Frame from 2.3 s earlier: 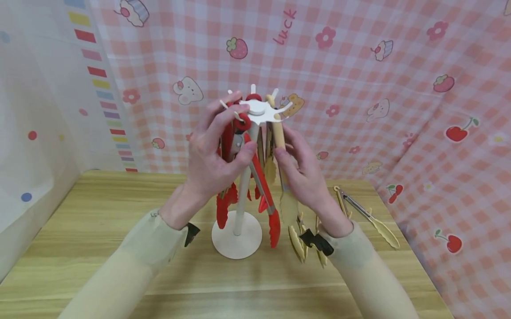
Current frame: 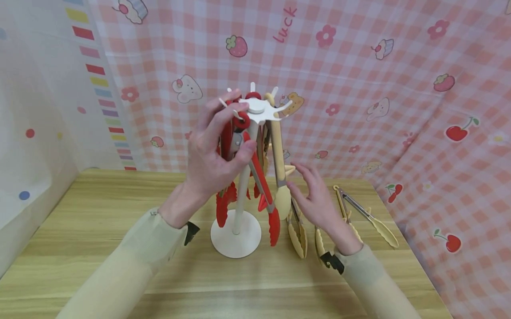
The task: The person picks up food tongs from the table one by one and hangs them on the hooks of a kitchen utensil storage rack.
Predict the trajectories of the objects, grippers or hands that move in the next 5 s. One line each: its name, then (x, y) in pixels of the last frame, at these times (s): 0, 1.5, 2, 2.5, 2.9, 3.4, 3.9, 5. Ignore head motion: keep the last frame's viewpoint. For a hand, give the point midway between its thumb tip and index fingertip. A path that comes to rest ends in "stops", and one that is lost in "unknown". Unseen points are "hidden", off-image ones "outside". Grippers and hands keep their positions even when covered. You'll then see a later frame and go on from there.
right hand: (287, 172) (285, 201) (285, 207) (287, 212) (288, 216) (289, 220) (291, 221) (294, 210)

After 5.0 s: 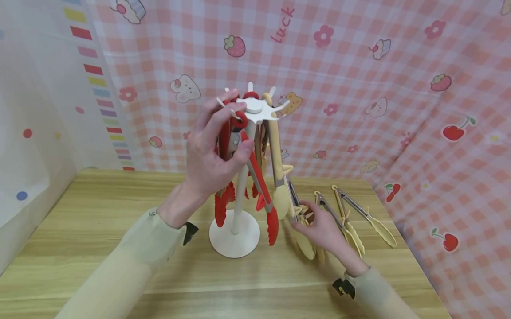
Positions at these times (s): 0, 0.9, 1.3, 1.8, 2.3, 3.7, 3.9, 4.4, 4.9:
yellow silicone-tipped tongs: (297, 213) (304, 198) (308, 193) (311, 188) (314, 185) (309, 183) (308, 181) stops
right hand: (293, 210) (300, 201) (304, 197) (309, 193) (311, 191) (308, 190) (306, 189) stops

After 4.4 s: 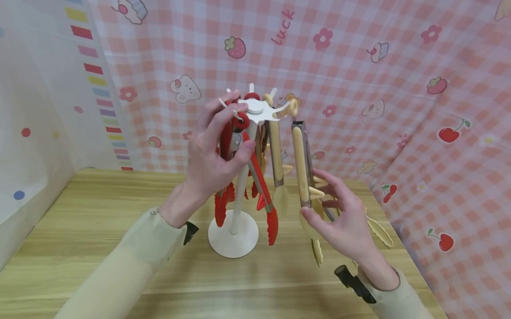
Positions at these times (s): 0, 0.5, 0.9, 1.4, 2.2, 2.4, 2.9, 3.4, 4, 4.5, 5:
yellow silicone-tipped tongs: (307, 180) (306, 179) (304, 178) (297, 178) (290, 181) (287, 181) (280, 179) (275, 176) stops
right hand: (304, 189) (303, 188) (303, 187) (299, 190) (290, 194) (287, 194) (278, 190) (275, 187) stops

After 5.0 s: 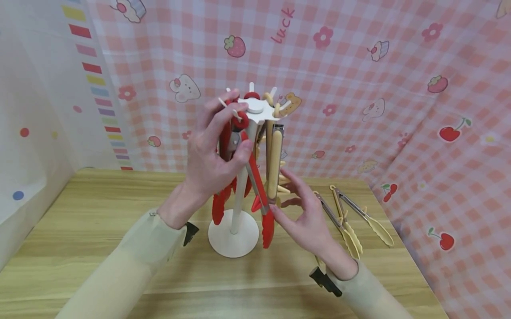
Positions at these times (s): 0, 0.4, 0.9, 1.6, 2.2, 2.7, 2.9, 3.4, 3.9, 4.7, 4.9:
right hand: (274, 187) (275, 187) (279, 187) (294, 189) (300, 191) (305, 192) (307, 192) (310, 197) (311, 203) (316, 215) (315, 221)

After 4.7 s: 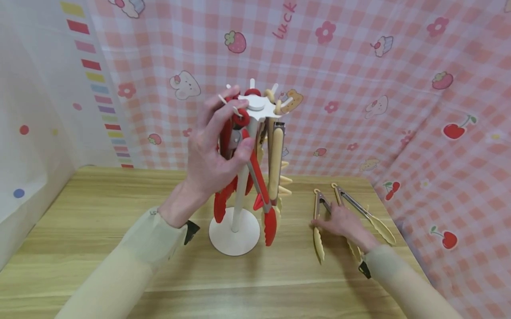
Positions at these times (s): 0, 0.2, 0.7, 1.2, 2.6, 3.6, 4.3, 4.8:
yellow silicone-tipped tongs: (327, 222) (327, 222) (326, 222) (327, 225) (320, 213) hidden (317, 205) (312, 205)
right hand: (318, 214) (317, 219) (316, 222) (316, 222) (307, 203) (309, 196) (310, 200) (307, 201)

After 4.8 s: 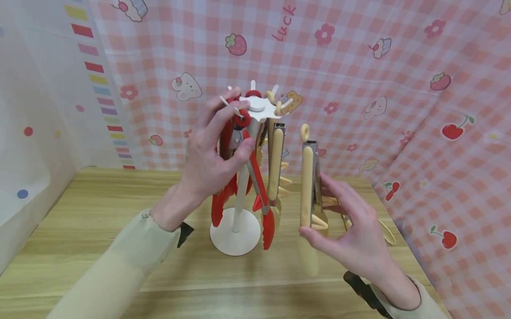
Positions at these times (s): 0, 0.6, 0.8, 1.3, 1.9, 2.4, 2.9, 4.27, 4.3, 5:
yellow silicone-tipped tongs: (311, 201) (305, 195) (304, 192) (300, 188) (297, 186) (293, 186) (289, 187) (280, 179) stops
right hand: (307, 200) (301, 195) (300, 193) (296, 189) (293, 186) (289, 186) (285, 189) (278, 178) stops

